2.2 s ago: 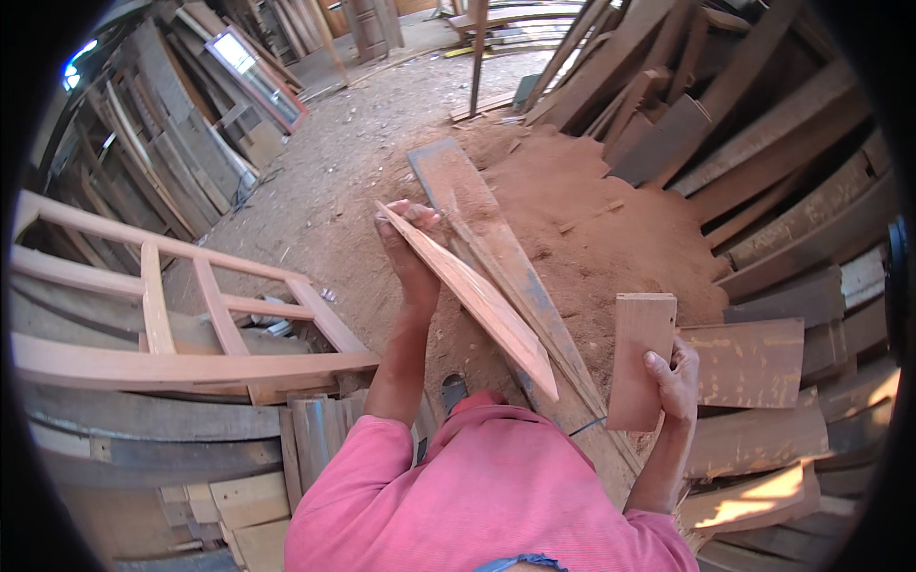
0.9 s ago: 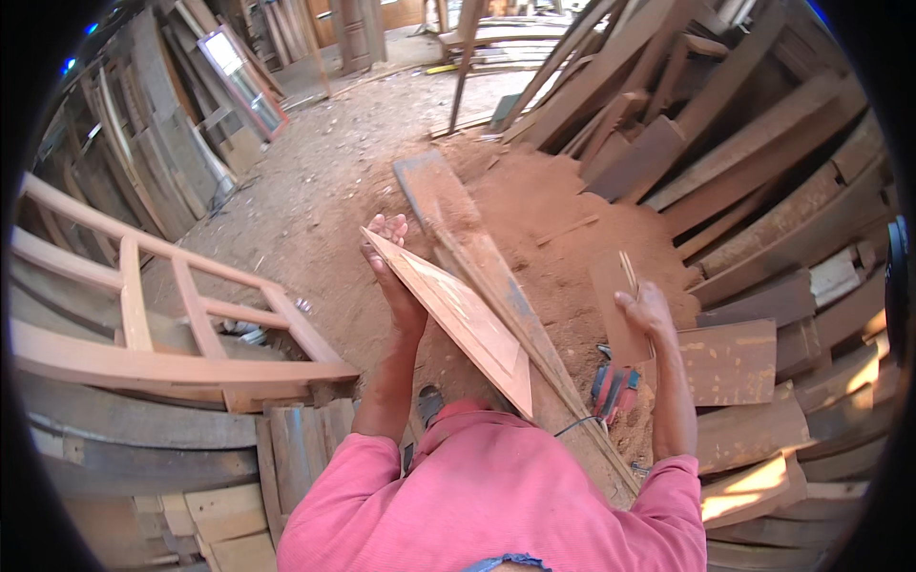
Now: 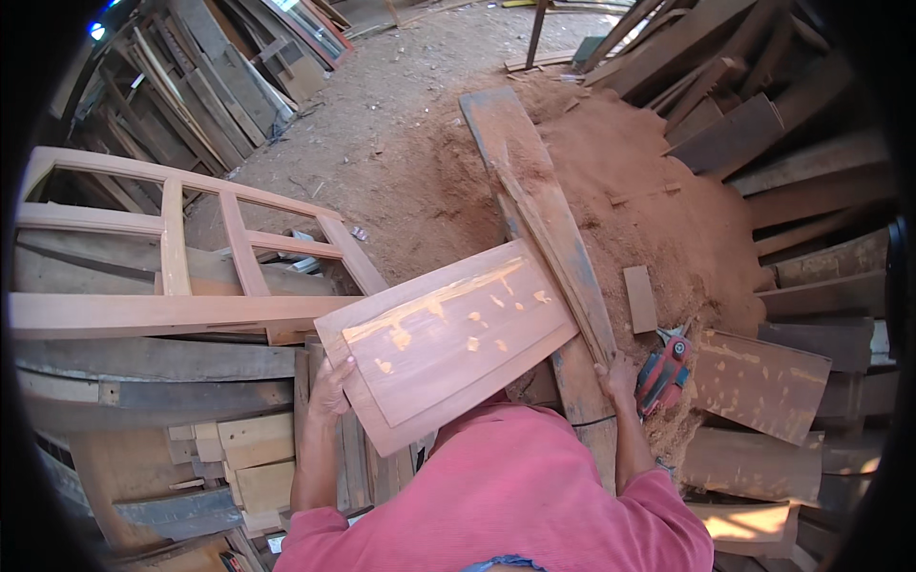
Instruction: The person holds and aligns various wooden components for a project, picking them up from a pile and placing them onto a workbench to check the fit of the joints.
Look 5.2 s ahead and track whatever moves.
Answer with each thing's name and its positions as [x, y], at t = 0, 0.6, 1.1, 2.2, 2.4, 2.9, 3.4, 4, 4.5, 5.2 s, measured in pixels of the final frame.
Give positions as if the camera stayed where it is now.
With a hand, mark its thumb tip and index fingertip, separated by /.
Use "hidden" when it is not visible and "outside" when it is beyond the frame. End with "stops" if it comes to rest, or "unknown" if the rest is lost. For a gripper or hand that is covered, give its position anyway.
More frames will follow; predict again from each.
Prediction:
wooden door panel with filler patches: [447, 337] [507, 283] [569, 225] [563, 224] [564, 225] [554, 222] stops
red electric hand planer: [663, 372] [663, 372] [663, 372] [664, 380] [671, 377] [643, 326] [491, 304] [494, 293] [488, 265] [484, 234]
left hand: [350, 354]/[360, 340] [409, 298]/[416, 296] [471, 230]/[476, 231] [481, 257]/[484, 259] [485, 258]/[486, 261] [515, 315]/[514, 320] [467, 340]/[453, 329] [492, 321]/[471, 304] [481, 289]/[462, 275] [473, 249]/[464, 240]
right hand: [599, 369]/[618, 353] [588, 390]/[606, 381] [571, 397]/[592, 390] [652, 389]/[662, 387] [676, 381]/[680, 378] [660, 333]/[661, 328] [503, 317]/[505, 318] [490, 319]/[496, 314] [475, 280]/[481, 277] [469, 236]/[478, 233]

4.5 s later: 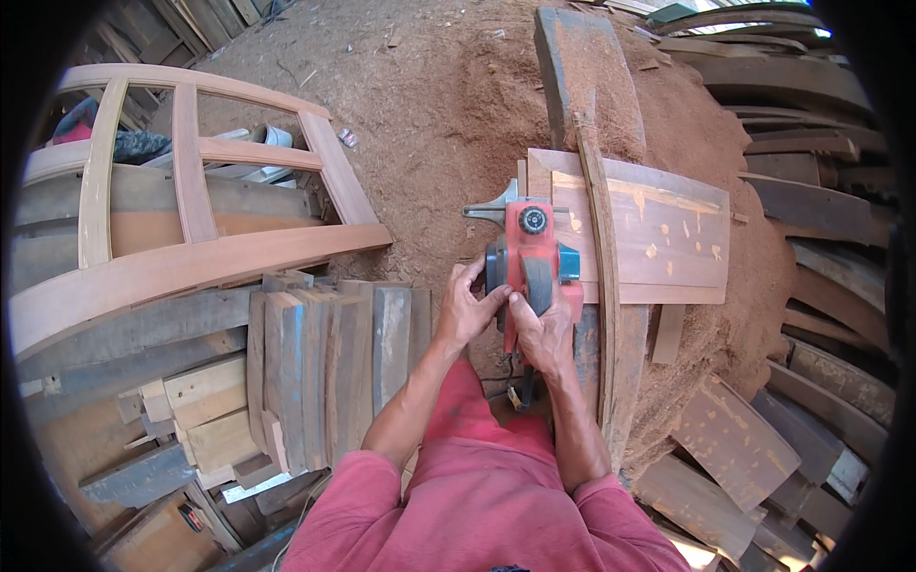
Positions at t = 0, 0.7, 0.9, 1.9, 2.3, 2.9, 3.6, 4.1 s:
wooden door panel with filler patches: [633, 232] [633, 232] [633, 232] [633, 232] [619, 229] [633, 239] [641, 251] [638, 243]
red electric hand planer: [532, 266] [534, 213] [533, 174] [578, 310] [672, 357] [680, 397] [677, 401] [661, 396]
left hand: [512, 291]/[486, 258] [508, 224]/[497, 204] [509, 177]/[493, 161] [516, 199]/[505, 201] [554, 248]/[545, 250] [553, 238]/[539, 236] [508, 281]/[508, 269] [521, 279]/[519, 256]
right hand: [516, 293]/[522, 286] [521, 222]/[529, 215] [518, 184]/[528, 175] [584, 365]/[586, 345] [713, 382]/[699, 365] [726, 412]/[712, 399] [674, 412]/[675, 411] [627, 411]/[645, 404]

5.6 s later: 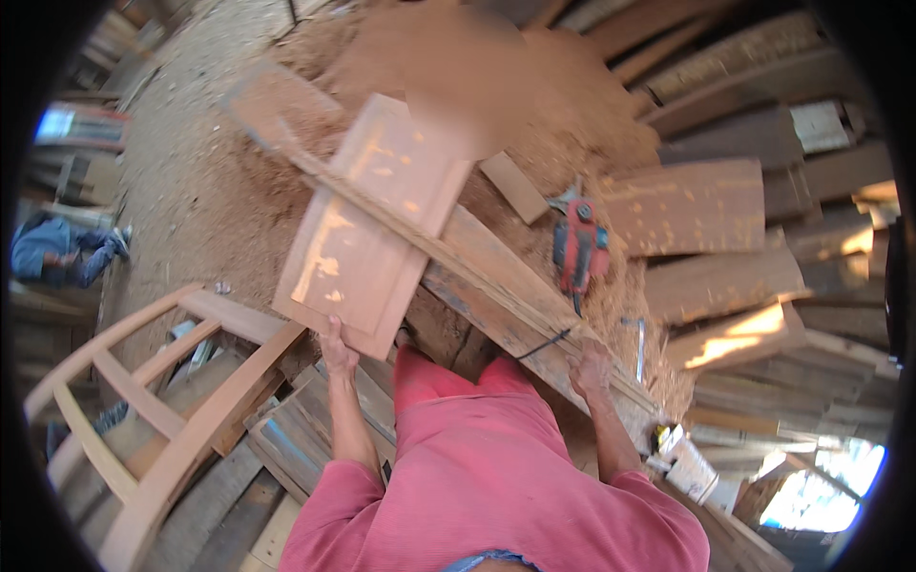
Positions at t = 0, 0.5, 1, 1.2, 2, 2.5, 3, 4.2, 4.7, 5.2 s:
wooden door panel with filler patches: [372, 226] [290, 399] [232, 368] [253, 310] [363, 243] [330, 270] [350, 236] [342, 212] [463, 306] [630, 480]
small grooved wooden block: [514, 187] [514, 187] [514, 187] [514, 187] [509, 181] [490, 191] [575, 148] [682, 208] [781, 387] [749, 392]
long thin wooden strip: [451, 262] [418, 222] stops
left hand: [333, 317]/[328, 302] [281, 446]/[275, 422] [241, 359]/[205, 264] [250, 299]/[209, 212] [150, 220]/[159, 146] [139, 236]/[136, 156] [166, 174]/[167, 133] [181, 139]/[203, 106] [263, 150]/[270, 115] [446, 239]/[400, 203]
right hand: [567, 360]/[581, 343] [462, 338]/[452, 293] [444, 283]/[425, 241] [455, 273]/[436, 234] [513, 197]/[526, 181] [497, 215]/[507, 201] [580, 162]/[560, 149] [657, 239]/[690, 198] [772, 453]/[805, 328] [742, 441]/[774, 367]

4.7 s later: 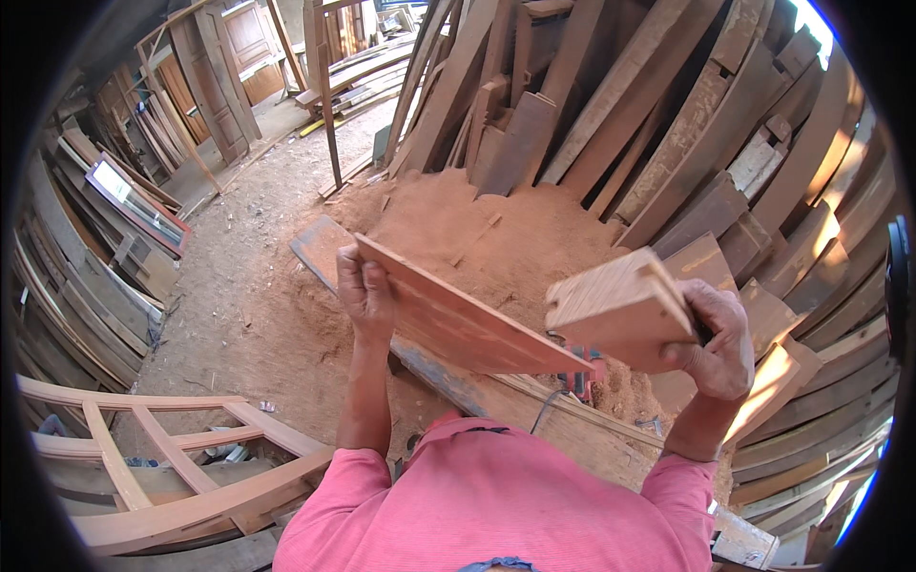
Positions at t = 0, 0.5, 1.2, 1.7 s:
wooden door panel with filler patches: [455, 320] [503, 333] [540, 354] [553, 354]
small grooved wooden block: [623, 315] [648, 353] [600, 304] [605, 294]
left hand: [368, 264]/[368, 251] [450, 301]/[431, 289] [549, 331]/[524, 312] [542, 309]/[510, 295]
right hand: [657, 361]/[658, 292] [671, 394]/[677, 338] [640, 347]/[644, 284] [639, 349]/[659, 297]

